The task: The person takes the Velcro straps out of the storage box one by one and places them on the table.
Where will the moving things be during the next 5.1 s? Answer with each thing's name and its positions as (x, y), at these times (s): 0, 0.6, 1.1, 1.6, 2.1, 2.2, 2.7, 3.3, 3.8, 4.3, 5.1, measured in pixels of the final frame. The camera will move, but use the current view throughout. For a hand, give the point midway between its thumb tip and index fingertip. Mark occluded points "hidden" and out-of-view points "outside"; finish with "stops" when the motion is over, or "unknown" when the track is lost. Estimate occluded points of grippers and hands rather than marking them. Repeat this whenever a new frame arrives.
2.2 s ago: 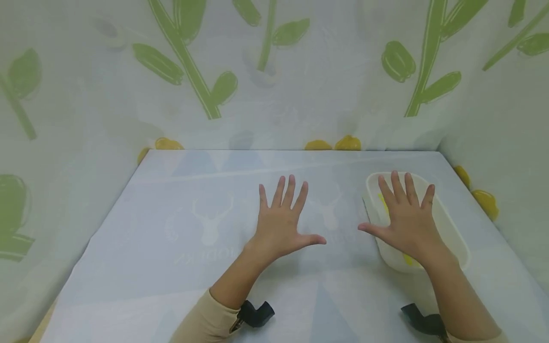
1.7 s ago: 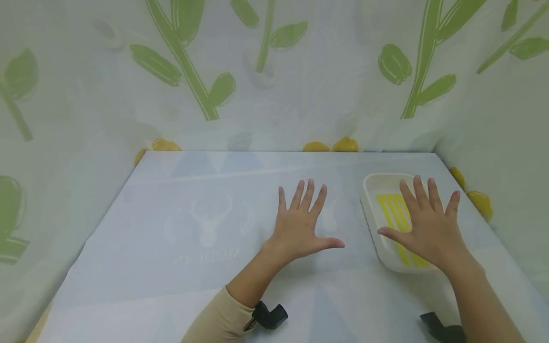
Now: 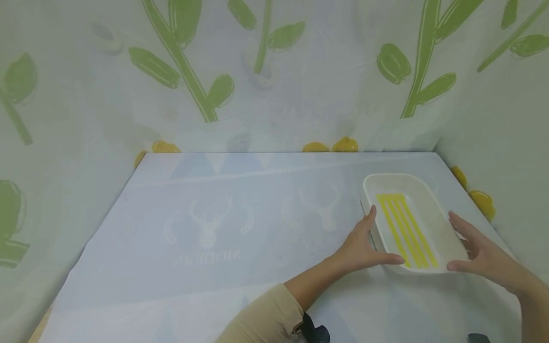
white plastic storage box: (414, 223) (413, 222) (406, 223) (394, 220) (381, 219) (379, 219) (365, 218) (350, 219) (337, 219) (324, 220) (306, 222)
yellow Velcro strap: (418, 230) (419, 229) (411, 230) (402, 228) (390, 227) (387, 226) (374, 226) (360, 225) (349, 225) (338, 227) (321, 230)
yellow Velcro strap: (410, 230) (411, 230) (404, 230) (393, 228) (382, 227) (379, 226) (366, 226) (351, 226) (340, 225) (329, 227) (313, 230)
yellow Velcro strap: (403, 231) (404, 230) (397, 230) (387, 228) (376, 227) (373, 226) (360, 226) (345, 226) (335, 225) (324, 226) (307, 230)
left hand: (387, 230) (387, 232) (377, 231) (365, 229) (352, 228) (350, 228) (336, 229) (319, 230) (307, 230) (293, 232) (272, 236)
right hand: (448, 236) (446, 238) (439, 239) (426, 238) (414, 234) (411, 234) (396, 233) (380, 232) (368, 233) (354, 235) (335, 238)

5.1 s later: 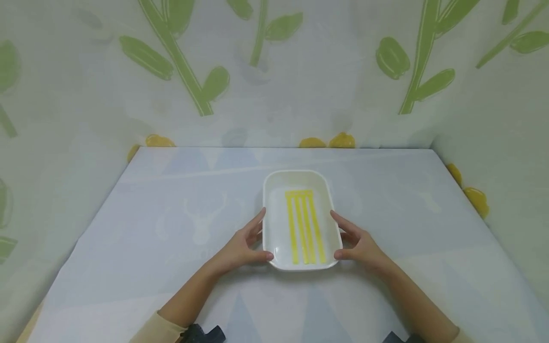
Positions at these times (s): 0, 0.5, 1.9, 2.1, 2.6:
left hand: (267, 233) (260, 233) (284, 173) (294, 177) (306, 192)

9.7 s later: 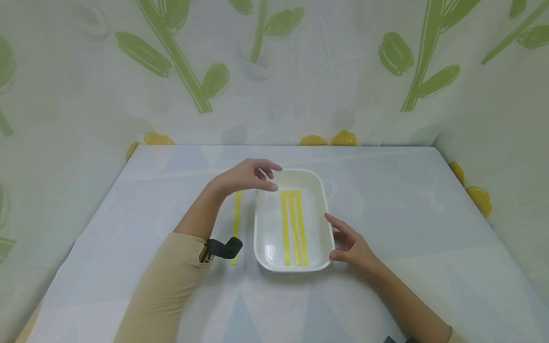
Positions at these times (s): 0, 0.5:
left hand: (277, 180) (300, 182)

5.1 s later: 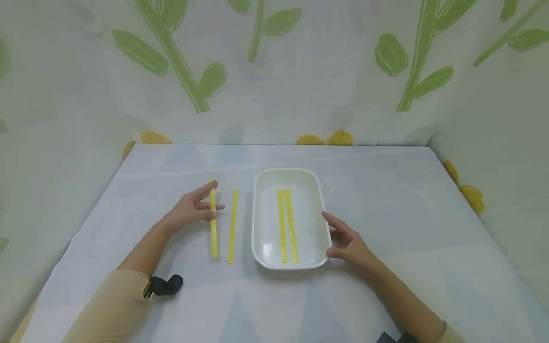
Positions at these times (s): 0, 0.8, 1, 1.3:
left hand: (216, 199) (216, 213) stops

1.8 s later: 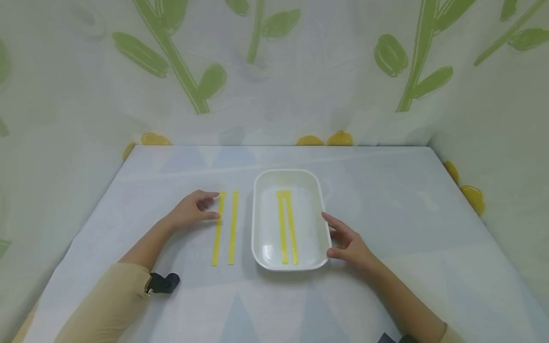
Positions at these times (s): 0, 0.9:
left hand: (217, 205) (248, 183)

